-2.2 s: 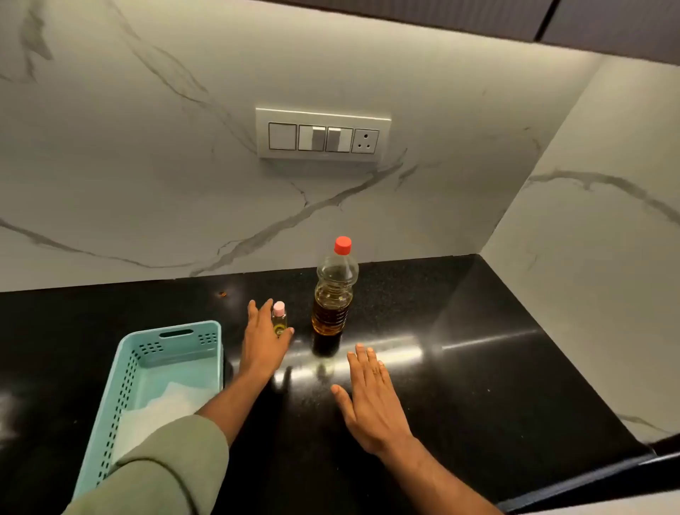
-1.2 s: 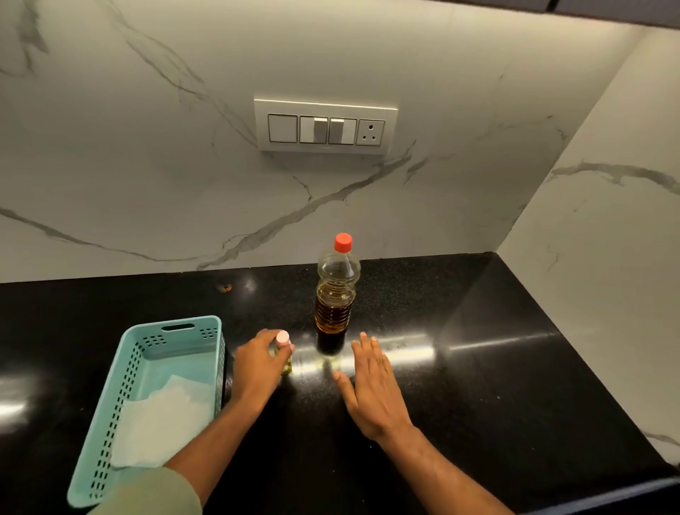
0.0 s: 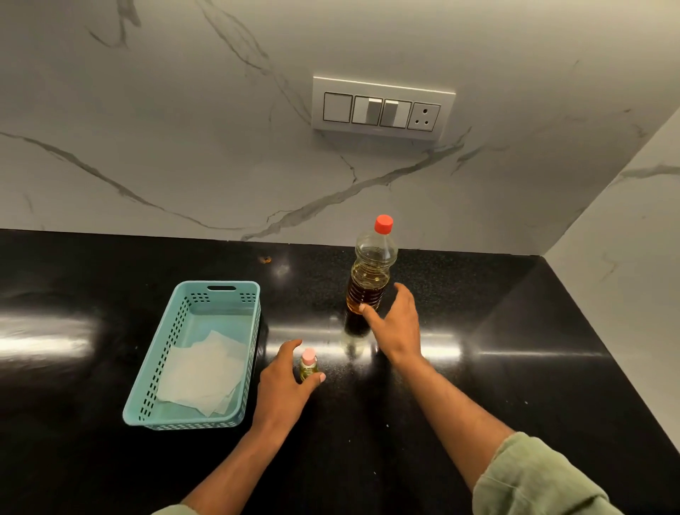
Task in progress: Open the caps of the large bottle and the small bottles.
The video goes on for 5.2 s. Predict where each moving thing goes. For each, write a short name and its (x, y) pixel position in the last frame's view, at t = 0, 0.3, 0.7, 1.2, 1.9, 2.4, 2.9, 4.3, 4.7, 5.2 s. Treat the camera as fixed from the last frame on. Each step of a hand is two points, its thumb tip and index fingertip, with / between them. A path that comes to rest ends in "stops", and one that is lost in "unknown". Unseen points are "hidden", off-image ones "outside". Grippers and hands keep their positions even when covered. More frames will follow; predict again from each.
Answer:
large plastic oil bottle: (371, 270) (371, 269) (372, 269) (389, 308) (395, 361) (397, 363) stops
red bottle cap: (384, 223) (384, 223) (384, 223) (409, 266) (416, 326) (418, 326) (419, 324) (419, 325) (459, 310) (444, 385)
left hand: (325, 376)/(304, 341) (324, 388)/(302, 345) (322, 406)/(289, 359) (338, 400)/(322, 352) (395, 411)/(374, 339) (392, 399)/(374, 329) (431, 356)/(406, 317) stops
right hand: (363, 306)/(398, 283) (356, 267)/(401, 251) (353, 260)/(392, 247) (371, 301)/(414, 281) (374, 366)/(424, 334) (379, 368)/(442, 317) (401, 324)/(420, 309) (417, 330)/(397, 313) (444, 323)/(448, 295) (433, 398)/(444, 372)

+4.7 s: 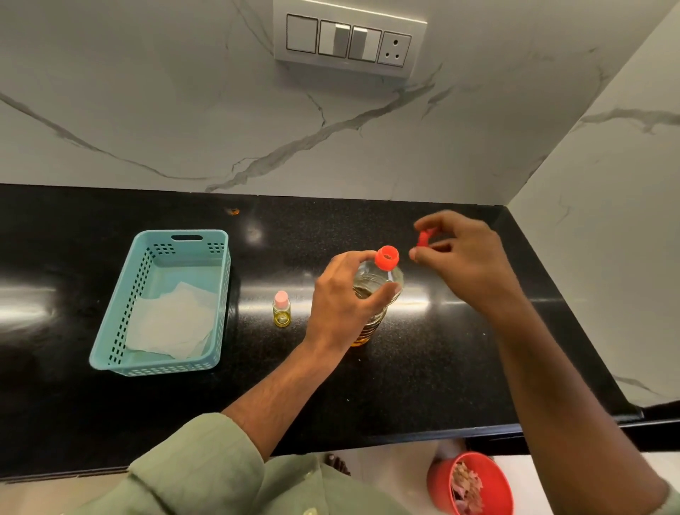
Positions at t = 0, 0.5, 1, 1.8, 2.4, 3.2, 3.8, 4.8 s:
small clear bottle: (282, 313) (282, 313) (282, 313) (282, 313) (282, 313) (273, 317) (268, 323) (265, 327)
red bottle cap: (425, 238) (411, 321) (403, 319) stops
small pink bottle cap: (282, 298) (282, 298) (282, 298) (282, 298) (282, 298) (279, 301) (271, 309) (272, 309)
left hand: (397, 282)/(380, 255) (397, 283)/(378, 253) (399, 273)/(378, 244) (385, 281)/(351, 239) (293, 329)/(265, 290) (280, 320)/(283, 305) (278, 323)/(278, 312) (283, 331)/(279, 315)
right hand: (411, 253)/(415, 227) (402, 333)/(412, 310) (395, 324)/(410, 303) (403, 318)/(422, 296) (290, 321)/(292, 307) (274, 304)/(282, 307) (285, 314)/(264, 307) (269, 318)/(262, 296)

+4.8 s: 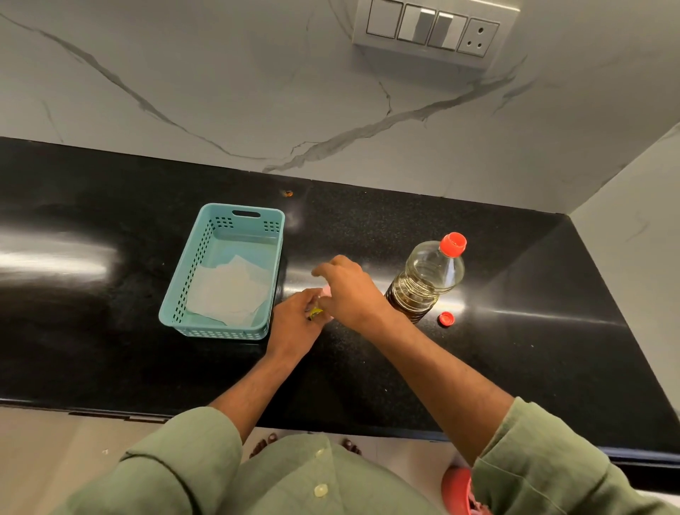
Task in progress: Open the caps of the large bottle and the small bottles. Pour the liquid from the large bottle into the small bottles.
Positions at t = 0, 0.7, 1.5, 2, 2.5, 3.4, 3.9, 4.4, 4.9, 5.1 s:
small clear bottle: (318, 307) (317, 302) (326, 306) (328, 308) (328, 301) stops
small pink bottle cap: (326, 291) (322, 290) hidden hidden (371, 309) (456, 352) stops
left hand: (332, 313)/(330, 298) (330, 306)/(328, 298) (333, 309)/(335, 300) (335, 310)/(340, 304) (338, 308)/(331, 289) (341, 308)/(331, 287) (340, 309)/(332, 287) (340, 312)/(330, 288) stops
right hand: (322, 299)/(316, 277) (332, 294)/(315, 285) (338, 293)/(331, 288) (337, 287)/(338, 285) (365, 312)/(361, 297) (458, 353)/(458, 352) (453, 354)/(464, 344) (402, 300)/(454, 267) (393, 288)/(428, 266) (394, 288)/(427, 266)

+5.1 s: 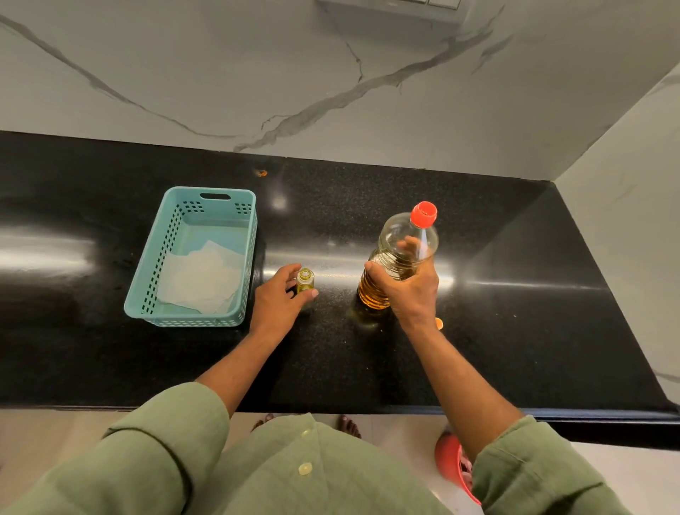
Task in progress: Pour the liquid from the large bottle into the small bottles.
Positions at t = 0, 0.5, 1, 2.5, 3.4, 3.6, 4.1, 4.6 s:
large plastic oil bottle: (395, 258) (388, 254) (373, 235) (405, 251) (411, 258) stops
small clear bottle: (305, 281) (302, 270) (297, 242) (307, 255) (310, 265) stops
left hand: (317, 294)/(302, 266) (314, 279)/(303, 258) (312, 251)/(294, 218) (322, 261)/(309, 228) (324, 272)/(310, 238) (324, 274)/(311, 240) stops
right hand: (368, 265)/(403, 241) (363, 256)/(392, 230) (357, 264)/(377, 208) (382, 278)/(387, 210) (386, 284)/(389, 217) stops

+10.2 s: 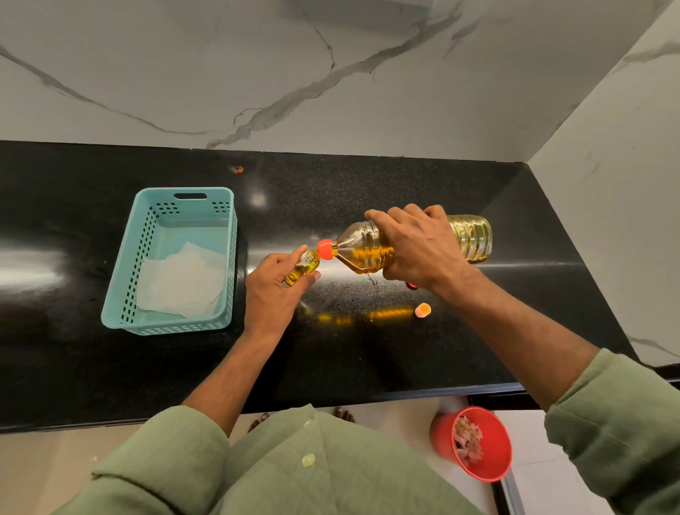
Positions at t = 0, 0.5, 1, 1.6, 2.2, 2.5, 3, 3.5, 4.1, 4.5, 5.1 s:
large plastic oil bottle: (407, 243) (406, 241) (407, 242) (407, 241) (406, 241) (406, 243) (406, 243) (406, 243) (401, 247) (377, 244) (388, 240)
small clear bottle: (301, 268) (301, 267) (302, 269) (301, 269) (300, 270) (300, 270) (301, 270) (300, 269) (301, 264) (311, 253) (308, 251)
left hand: (316, 275)/(300, 243) (315, 274)/(300, 243) (317, 276)/(301, 245) (316, 276)/(301, 244) (316, 279)/(301, 247) (316, 279)/(302, 248) (317, 278)/(302, 247) (315, 278)/(302, 248) (318, 274)/(306, 246) (326, 264)/(311, 234) (322, 261)/(308, 233)
right hand: (380, 269)/(373, 206) (381, 268)/(372, 205) (381, 267)/(372, 206) (382, 268)/(372, 205) (380, 268)/(370, 206) (380, 270)/(371, 207) (380, 269)/(371, 206) (379, 269)/(371, 205) (375, 274)/(370, 209) (366, 277)/(374, 215) (364, 246)/(389, 209)

